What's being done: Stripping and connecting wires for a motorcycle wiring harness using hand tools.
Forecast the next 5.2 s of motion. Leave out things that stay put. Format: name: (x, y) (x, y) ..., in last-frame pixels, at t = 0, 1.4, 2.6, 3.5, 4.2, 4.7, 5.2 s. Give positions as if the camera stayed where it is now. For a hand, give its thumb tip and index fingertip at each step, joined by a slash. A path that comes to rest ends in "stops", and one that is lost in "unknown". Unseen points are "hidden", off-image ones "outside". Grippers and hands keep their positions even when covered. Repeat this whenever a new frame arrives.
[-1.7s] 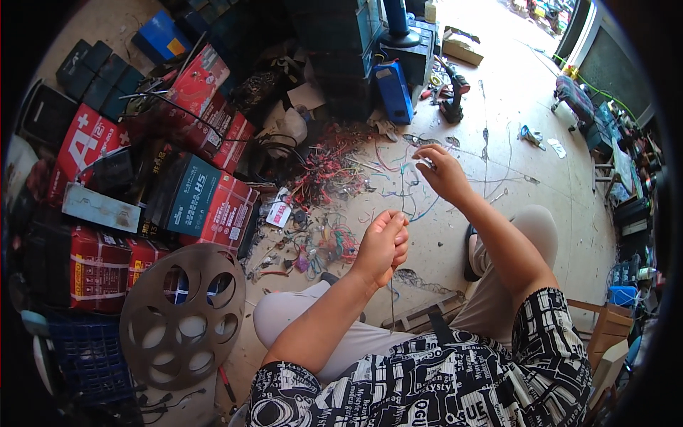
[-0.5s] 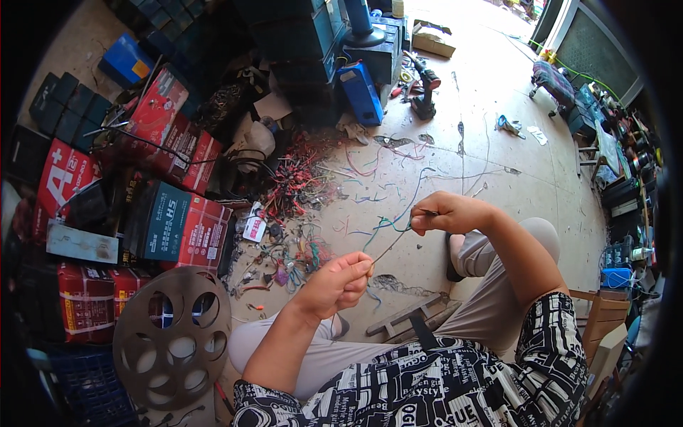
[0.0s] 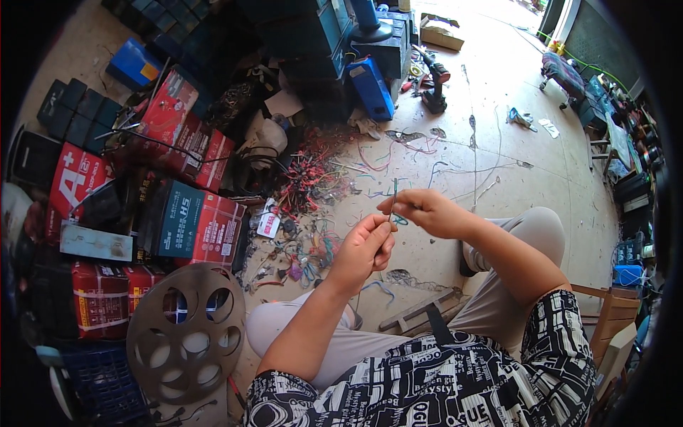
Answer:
red and black utility knife: (422, 208) (426, 158) (384, 194) (398, 238) (486, 198) (534, 171) (451, 295)
thin green wire with copper core: (392, 211) (385, 206) (340, 204) (292, 233) (394, 202) (457, 169) hidden
left hand: (389, 229)/(394, 231) (387, 233)/(392, 238) (318, 218)/(326, 223) (189, 218)/(199, 212) (298, 209)/(294, 203) (319, 229)/(314, 223) (282, 213)/(283, 212)
right hand: (397, 205)/(388, 210) (423, 159)/(419, 158) (379, 202)/(374, 193) (362, 255)/(362, 248) (462, 204)/(457, 203) (509, 165)/(504, 154) (427, 277)/(429, 288)

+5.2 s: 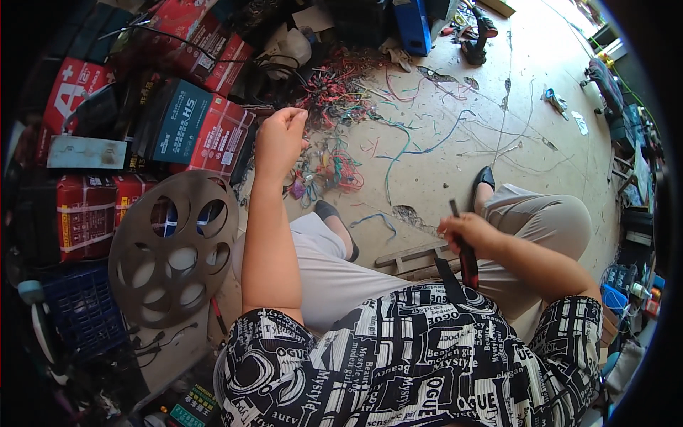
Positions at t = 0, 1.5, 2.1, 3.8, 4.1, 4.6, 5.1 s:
red and black utility knife: (463, 246) (548, 136) (532, 132) (517, 134) (511, 135) (502, 136) (501, 131)
long green wire strand: (401, 149) (404, 143) (408, 233) stops
long red wire strand: (406, 100) (406, 100) (406, 100) (429, 135) (428, 142) stops
left hand: (304, 116)/(303, 117) (393, 169)/(392, 162) (411, 183)/(408, 183) (421, 175)/(422, 165) (359, 129)/(358, 126) (330, 105)/(325, 98) (332, 101)/(323, 89)
right hand: (443, 219)/(442, 231) (553, 122)/(543, 126) (533, 121)/(525, 132) (512, 128)/(512, 140) (507, 132)/(501, 139) (494, 134)/(488, 140) (493, 128)/(489, 138)

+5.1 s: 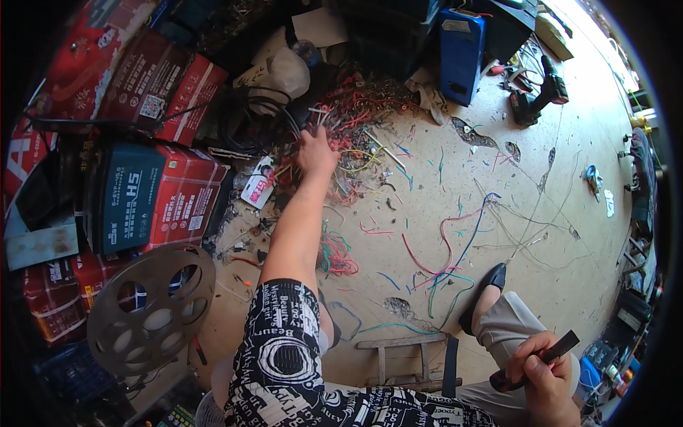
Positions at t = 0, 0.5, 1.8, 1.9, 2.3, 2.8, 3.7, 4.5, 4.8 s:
red and black utility knife: (536, 362) (530, 397) (471, 360) (439, 344) (445, 331) (440, 331) (459, 343) (479, 285) (503, 275)
bundle of red and black terminal wires: (329, 139) (326, 156) (309, 225) (369, 248) (467, 295) (422, 293) (266, 267) (212, 284) (202, 292)
left hand: (332, 150)/(322, 132) (293, 149)/(291, 141) (272, 208)/(271, 203) (315, 233)/(313, 224) (409, 297)/(404, 285) (394, 322)/(392, 317) (242, 248)/(237, 247) (169, 266)/(169, 267) (165, 273)/(163, 273)
right hand: (530, 358)/(520, 355) (509, 401)/(500, 394) (431, 353)/(429, 341) (415, 348)/(413, 328) (406, 339)/(406, 321) (416, 337)/(407, 332) (439, 356)/(439, 348) (469, 288)/(475, 279) (491, 278)/(497, 273)

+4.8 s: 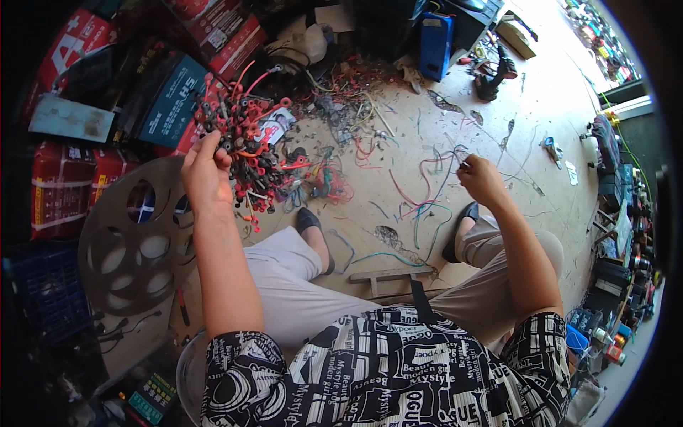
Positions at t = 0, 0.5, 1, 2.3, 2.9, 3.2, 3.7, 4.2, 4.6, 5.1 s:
red and black utility knife: (470, 171) (465, 141) (453, 181) (438, 214) (437, 225) (438, 228) (435, 231) stops
bundle of red and black terminal wires: (248, 144) (237, 146) (242, 153) (246, 184) stops
coil of red and green wires: (333, 184) (333, 184) (333, 184) (333, 184) (311, 151) (300, 131) stops
small loop of green wire: hidden hidden hidden hidden (335, 173) (335, 173) (335, 173) (367, 142) (347, 137) hidden
left hand: (215, 133)/(211, 137) (209, 131)/(203, 134) (220, 155)/(215, 156) (317, 210)/(307, 199) (300, 147)/(301, 150) (287, 150)/(286, 150) (319, 201)/(311, 199) (307, 163)/(319, 160) (309, 161)/(316, 165) (308, 178)/(313, 173)
right hand: (461, 172)/(465, 173) (452, 137)/(449, 126) (445, 183)/(442, 172) (440, 219)/(429, 203) (442, 231)/(427, 212) (441, 231)/(428, 213) (441, 233)/(426, 217) (443, 238)/(429, 221) (439, 237)/(429, 223) (438, 240)/(430, 227)

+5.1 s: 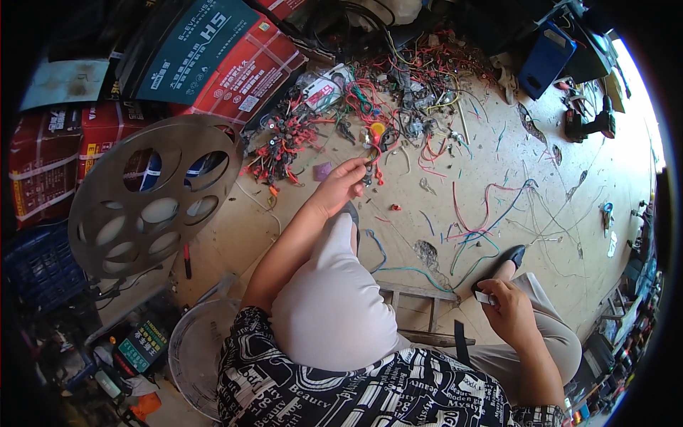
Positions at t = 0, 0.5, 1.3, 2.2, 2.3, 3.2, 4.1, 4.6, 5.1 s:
red and black utility knife: (490, 299) (488, 297) (486, 298) (575, 255) (576, 252) (544, 246) (538, 277) (529, 259) (524, 289)
folded teal wire: (359, 173) (359, 173) (355, 176) (604, 309) (606, 322) (577, 326) (555, 321) (546, 313) (524, 345)
black connector with red wires: (374, 158) (310, 146) hidden hidden hidden hidden hidden hidden hidden
left hand: (363, 169)/(370, 163) (338, 165)/(336, 154) (348, 183)/(341, 168) (548, 221)/(548, 196) (556, 244)/(572, 209) (545, 232)/(530, 236) (469, 126)/(452, 163) (516, 192)/(496, 222) (454, 106)/(445, 146)
right hand: (487, 304)/(486, 288) (487, 304)/(486, 288) (485, 302)/(483, 288) (576, 240)/(565, 224) (579, 236)/(565, 229) (539, 241)/(530, 234) (530, 283)/(531, 267) (523, 258)/(524, 256) (513, 289)/(511, 283)

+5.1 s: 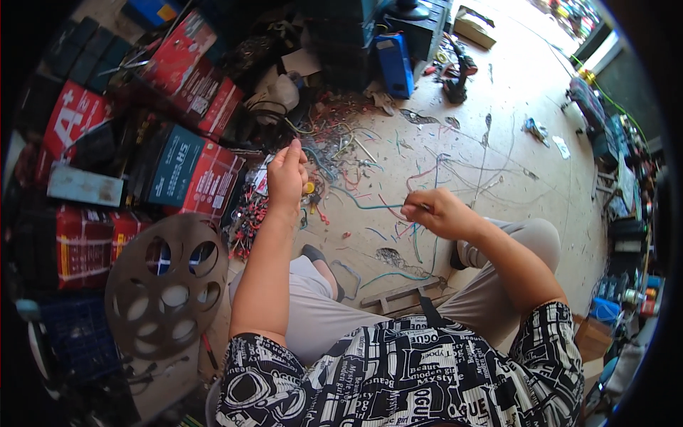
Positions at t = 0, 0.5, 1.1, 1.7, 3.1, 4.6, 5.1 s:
red and black utility knife: (420, 208) (424, 183) (386, 193) (423, 200) (445, 170) (437, 135) (455, 148)
folded teal wire: (357, 203) (365, 186) (371, 173) (362, 195) (417, 188) (421, 160) (438, 159)
left hand: (294, 141)/(302, 162) (305, 139)/(319, 153) (358, 148)/(363, 161) (326, 175)/(340, 191) (408, 217)/(408, 209) (412, 188)/(415, 182) (433, 174)/(429, 193)
right hand: (406, 212)/(410, 212) (420, 191)/(412, 178) (385, 199)/(377, 189) (405, 213)/(401, 209) (438, 133)/(431, 143) (432, 118)/(427, 135) (456, 113)/(445, 124)

